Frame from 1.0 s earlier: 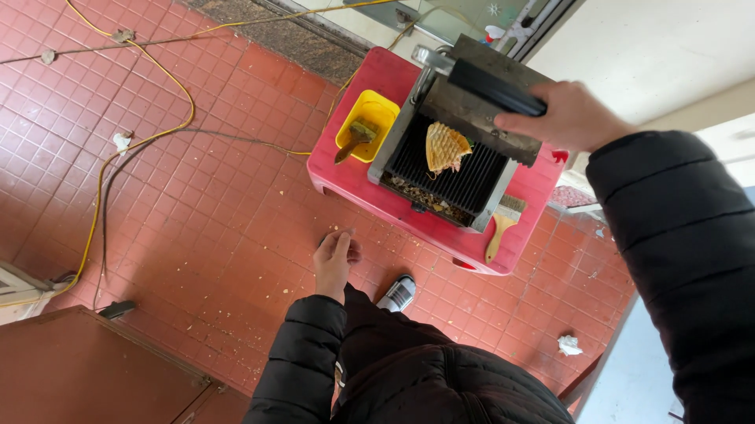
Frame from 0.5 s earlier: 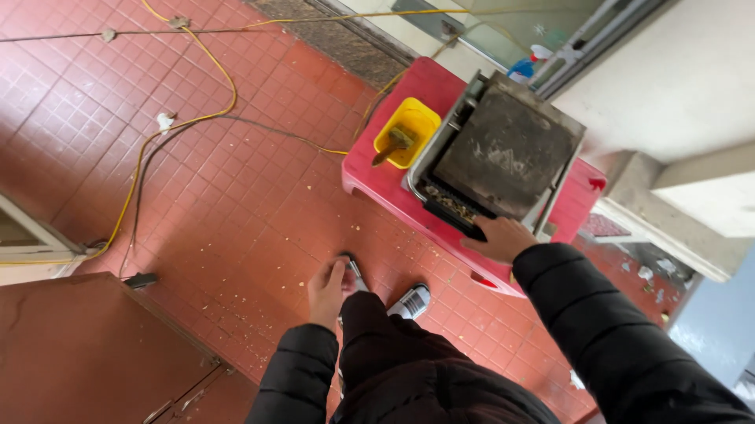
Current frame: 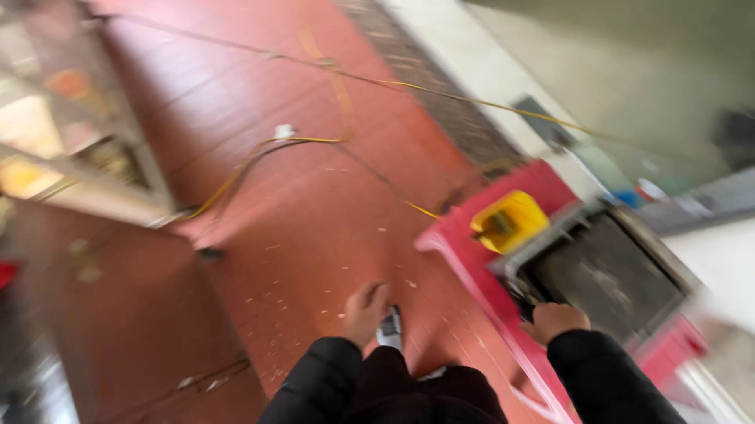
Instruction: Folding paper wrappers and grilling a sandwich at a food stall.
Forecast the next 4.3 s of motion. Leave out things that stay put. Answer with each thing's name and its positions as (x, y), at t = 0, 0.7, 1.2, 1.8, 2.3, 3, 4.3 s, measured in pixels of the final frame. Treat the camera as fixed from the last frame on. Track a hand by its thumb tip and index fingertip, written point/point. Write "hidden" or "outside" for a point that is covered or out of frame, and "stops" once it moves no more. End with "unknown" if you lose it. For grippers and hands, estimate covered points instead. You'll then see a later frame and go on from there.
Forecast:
sandwich press lid with black handle: (604, 280) hidden hidden hidden hidden (600, 279) (686, 220)
metal tongs: hidden outside outside outside outside (379, 227) (565, 264)
left hand: (383, 290)/(389, 288) (198, 388)/(201, 382) (0, 396)/outside outside outside (367, 265)/(357, 248) (496, 290)/(492, 285)
right hand: (526, 327)/(547, 328) (155, 323)/(130, 324) (219, 276)/(222, 275) (254, 260)/(255, 258) (353, 224)/(345, 226) (538, 332)/(565, 317) (741, 216)/(753, 265)

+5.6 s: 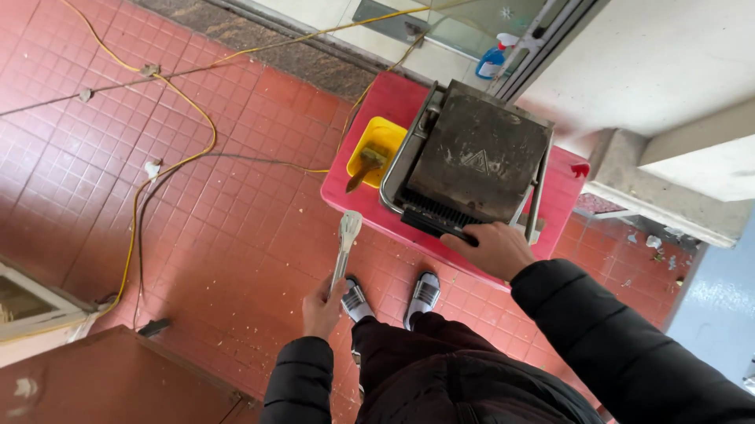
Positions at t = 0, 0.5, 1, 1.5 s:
sandwich press lid with black handle: (478, 157) (470, 168) (456, 165) (485, 195)
metal tongs: (344, 250) (345, 265) (342, 255) (269, 273)
left hand: (342, 282)/(337, 275) (343, 296)/(338, 290) (342, 289)/(338, 280) (300, 321)/(276, 303)
right hand: (446, 239)/(476, 251) (434, 254)/(451, 249) (429, 250)/(433, 228) (291, 301)/(296, 312)

